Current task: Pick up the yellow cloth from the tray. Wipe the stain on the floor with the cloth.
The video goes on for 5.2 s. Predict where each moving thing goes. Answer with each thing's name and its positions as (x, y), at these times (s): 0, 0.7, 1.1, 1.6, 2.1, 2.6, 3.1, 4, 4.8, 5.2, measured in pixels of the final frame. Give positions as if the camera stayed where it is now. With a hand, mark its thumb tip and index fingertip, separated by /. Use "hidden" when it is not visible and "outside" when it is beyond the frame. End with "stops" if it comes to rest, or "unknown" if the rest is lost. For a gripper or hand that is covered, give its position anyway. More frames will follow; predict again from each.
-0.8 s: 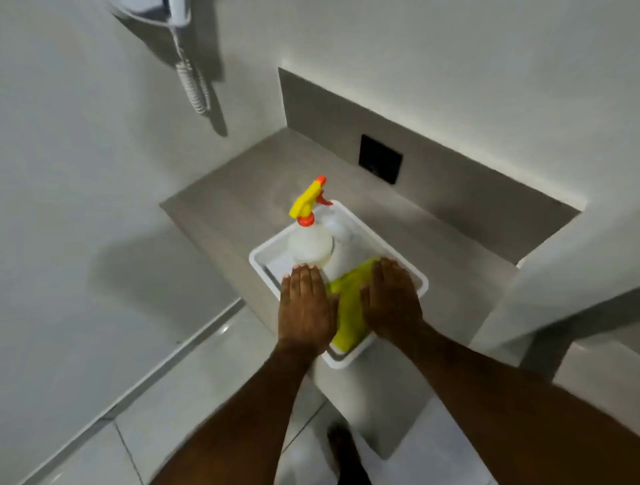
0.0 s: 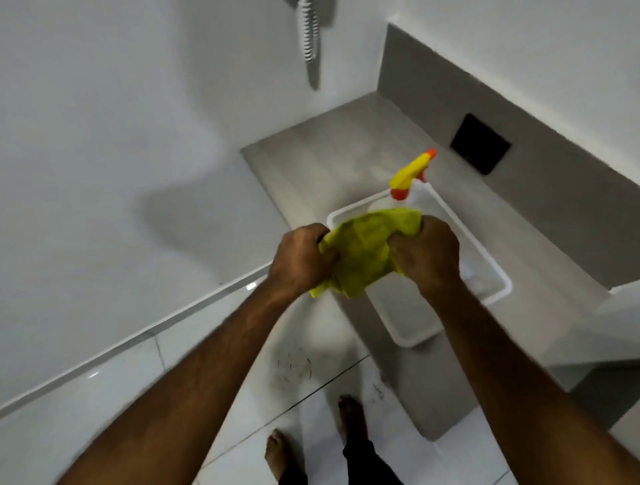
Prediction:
yellow cloth: (364, 250) (278, 357) (300, 379) (303, 377) (309, 383) (326, 362) (324, 369) (279, 368) (309, 362) (312, 374)
left hand: (334, 251)/(328, 251) (256, 367)/(255, 368) (284, 385)/(284, 388) (267, 399)/(248, 368) (267, 397)/(247, 364) (267, 396)/(247, 363) (267, 397)/(246, 363) (267, 400)/(245, 370) stops
right hand: (392, 237)/(399, 235) (292, 348)/(295, 346) (311, 371)/(312, 365) (304, 366)/(319, 360) (298, 385)/(295, 369) (314, 359)/(317, 345) (315, 361)/(322, 349) (266, 370)/(266, 353) (299, 361)/(297, 346) (302, 377)/(293, 365)

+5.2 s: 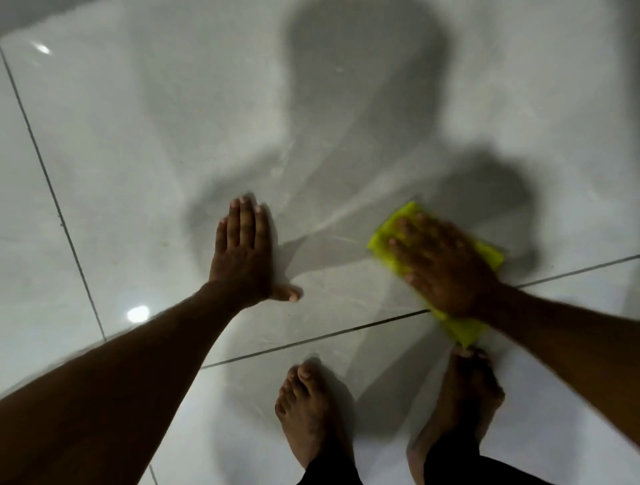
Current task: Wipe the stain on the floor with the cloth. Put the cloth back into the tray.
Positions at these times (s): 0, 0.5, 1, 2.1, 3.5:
yellow cloth: (440, 268) (446, 283) (414, 276) (487, 285) hidden
left hand: (309, 293)/(255, 207) (308, 303)/(255, 202) (302, 308)/(254, 203) (421, 323)/(377, 266) unknown
right hand: (407, 266)/(391, 232) (413, 283)/(397, 250) (392, 296)/(361, 273) (547, 289)/(533, 288) unknown

